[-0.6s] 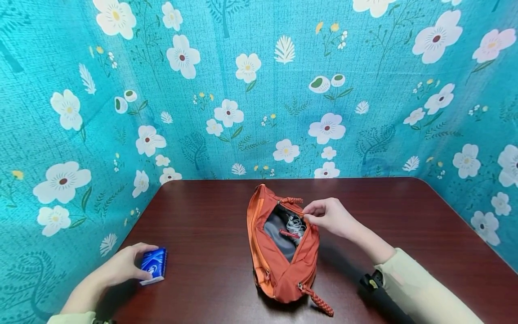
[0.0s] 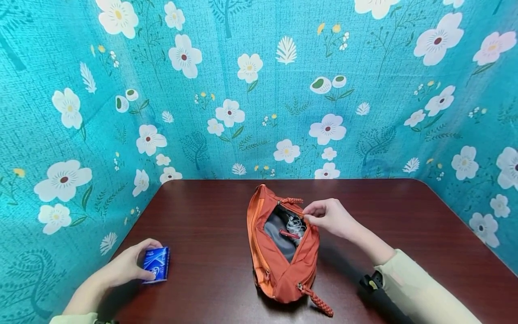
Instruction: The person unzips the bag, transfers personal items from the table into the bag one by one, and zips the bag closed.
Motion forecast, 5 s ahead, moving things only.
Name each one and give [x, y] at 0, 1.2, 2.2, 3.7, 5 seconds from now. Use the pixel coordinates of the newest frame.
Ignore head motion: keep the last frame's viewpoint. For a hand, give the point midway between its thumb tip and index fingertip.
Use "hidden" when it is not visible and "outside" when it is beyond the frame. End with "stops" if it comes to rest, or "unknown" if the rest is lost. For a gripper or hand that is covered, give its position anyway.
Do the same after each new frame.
blue tissue pack: [156, 265] [188, 244] [238, 219] [287, 229] [292, 246]
left hand: [163, 263] [192, 240] [242, 218] [291, 228] [293, 243]

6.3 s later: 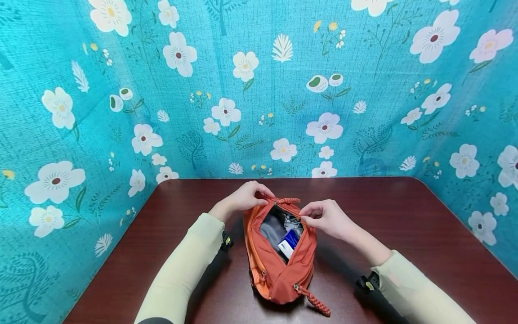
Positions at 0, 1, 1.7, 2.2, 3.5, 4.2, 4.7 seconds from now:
right hand: [305, 219] [302, 214] [284, 193] [280, 198] [283, 202] [287, 211] [289, 218]

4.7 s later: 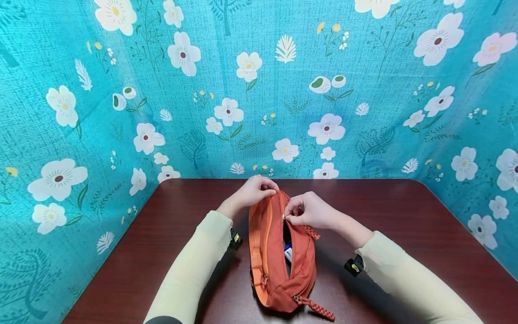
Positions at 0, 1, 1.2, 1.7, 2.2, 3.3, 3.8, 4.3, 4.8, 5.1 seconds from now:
right hand: [291, 219] [296, 238] [297, 244] [300, 268] [301, 277] [299, 228] [291, 198] [287, 200] stops

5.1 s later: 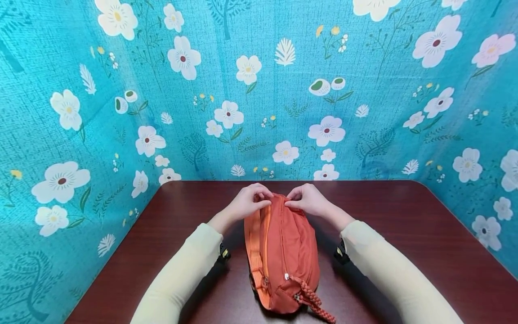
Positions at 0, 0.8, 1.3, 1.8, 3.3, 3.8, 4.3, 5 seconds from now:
orange waist bag: [282, 254] [285, 252] [285, 252] [286, 252] [289, 252] [291, 251] stops
left hand: [276, 202] [274, 265] [281, 283] [282, 288] [279, 276] [282, 284] [277, 277] [266, 260]
right hand: [290, 204] [298, 205] [298, 207] [300, 207] [312, 211] [315, 212] [320, 214] [331, 221]

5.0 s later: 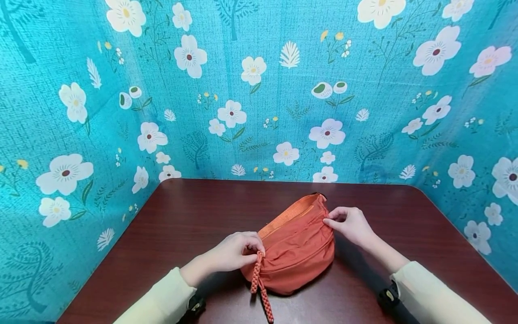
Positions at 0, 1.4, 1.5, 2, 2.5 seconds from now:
left hand: [267, 258] [261, 246] [260, 243] [256, 226] [257, 226]
right hand: [331, 221] [333, 221] [334, 223] [337, 234] [337, 234]

